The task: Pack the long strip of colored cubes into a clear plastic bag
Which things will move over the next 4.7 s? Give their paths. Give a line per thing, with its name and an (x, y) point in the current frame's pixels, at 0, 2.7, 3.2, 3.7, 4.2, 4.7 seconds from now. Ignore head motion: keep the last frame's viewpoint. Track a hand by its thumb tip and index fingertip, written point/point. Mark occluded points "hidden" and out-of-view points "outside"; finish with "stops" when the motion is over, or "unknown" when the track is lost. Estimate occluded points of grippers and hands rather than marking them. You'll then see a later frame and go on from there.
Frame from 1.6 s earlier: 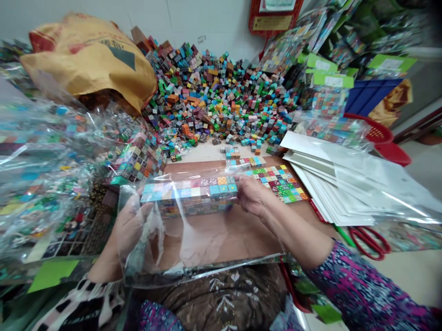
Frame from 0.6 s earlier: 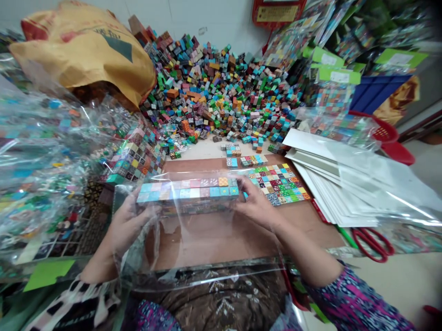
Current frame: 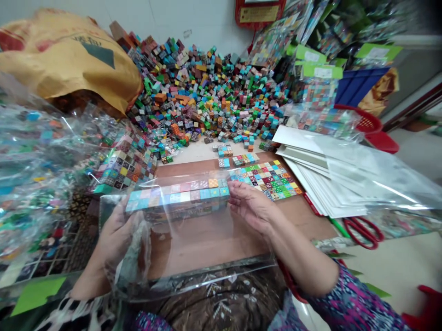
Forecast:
long strip of colored cubes: (178, 199) (186, 202) stops
clear plastic bag: (185, 232) (199, 233) (197, 233) (184, 191) (172, 158) (175, 172)
left hand: (144, 207)/(141, 189) (145, 215)/(151, 206) (136, 223)/(104, 196) (108, 187)/(114, 191) (112, 169)/(113, 175) (149, 195)/(141, 183)
right hand: (227, 188)/(231, 186) (226, 199)/(230, 194) unknown

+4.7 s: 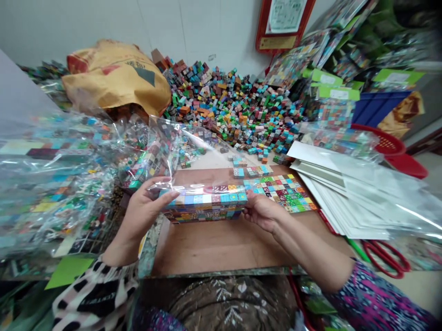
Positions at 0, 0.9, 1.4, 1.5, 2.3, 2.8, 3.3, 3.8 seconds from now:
left hand: (179, 192)/(170, 182) (173, 193)/(170, 188) (169, 195)/(169, 189) (170, 194)/(171, 189) (167, 195)/(173, 189) (168, 201)/(174, 188) (171, 196)/(175, 187) (171, 195)/(175, 186)

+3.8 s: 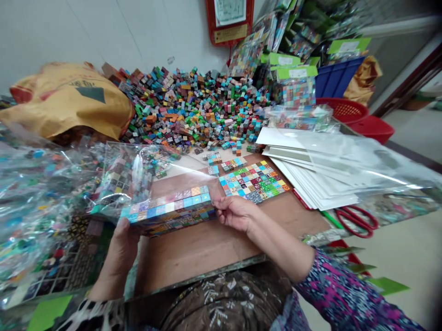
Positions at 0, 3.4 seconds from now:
long strip of colored cubes: (168, 210) (180, 214)
clear plastic bag: (159, 188) (176, 199)
left hand: (131, 215)/(141, 204) (140, 228)/(142, 236)

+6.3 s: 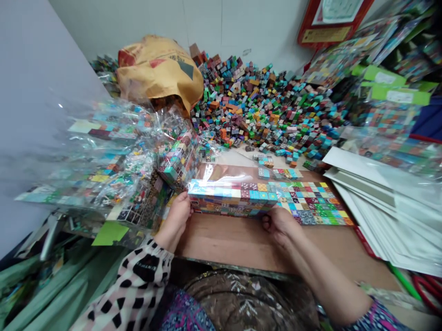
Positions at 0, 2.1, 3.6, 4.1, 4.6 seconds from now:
right hand: (261, 210)/(267, 208) (264, 216)/(257, 208) (267, 218)/(259, 216) (265, 219)/(257, 218) (263, 215)/(262, 221)

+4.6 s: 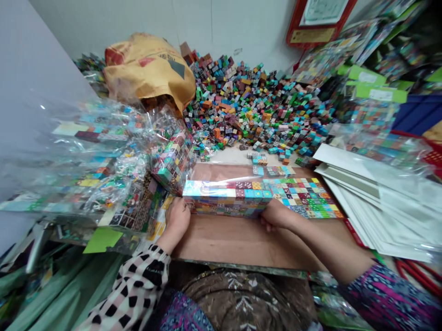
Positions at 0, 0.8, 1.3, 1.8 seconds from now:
right hand: (260, 212)/(259, 219) (222, 167)/(228, 166) (221, 165)/(233, 171) (183, 162)/(185, 166)

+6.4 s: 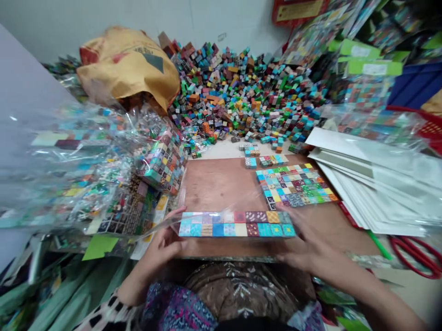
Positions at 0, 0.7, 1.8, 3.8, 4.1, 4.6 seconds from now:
clear plastic bag: (235, 219) (236, 219) (237, 219) (226, 229) (230, 229) (225, 227)
left hand: (187, 236)/(186, 210) (196, 235)/(195, 215) (217, 241)/(212, 226) (212, 240)/(212, 228) (211, 239)/(210, 227) (213, 241)/(213, 232)

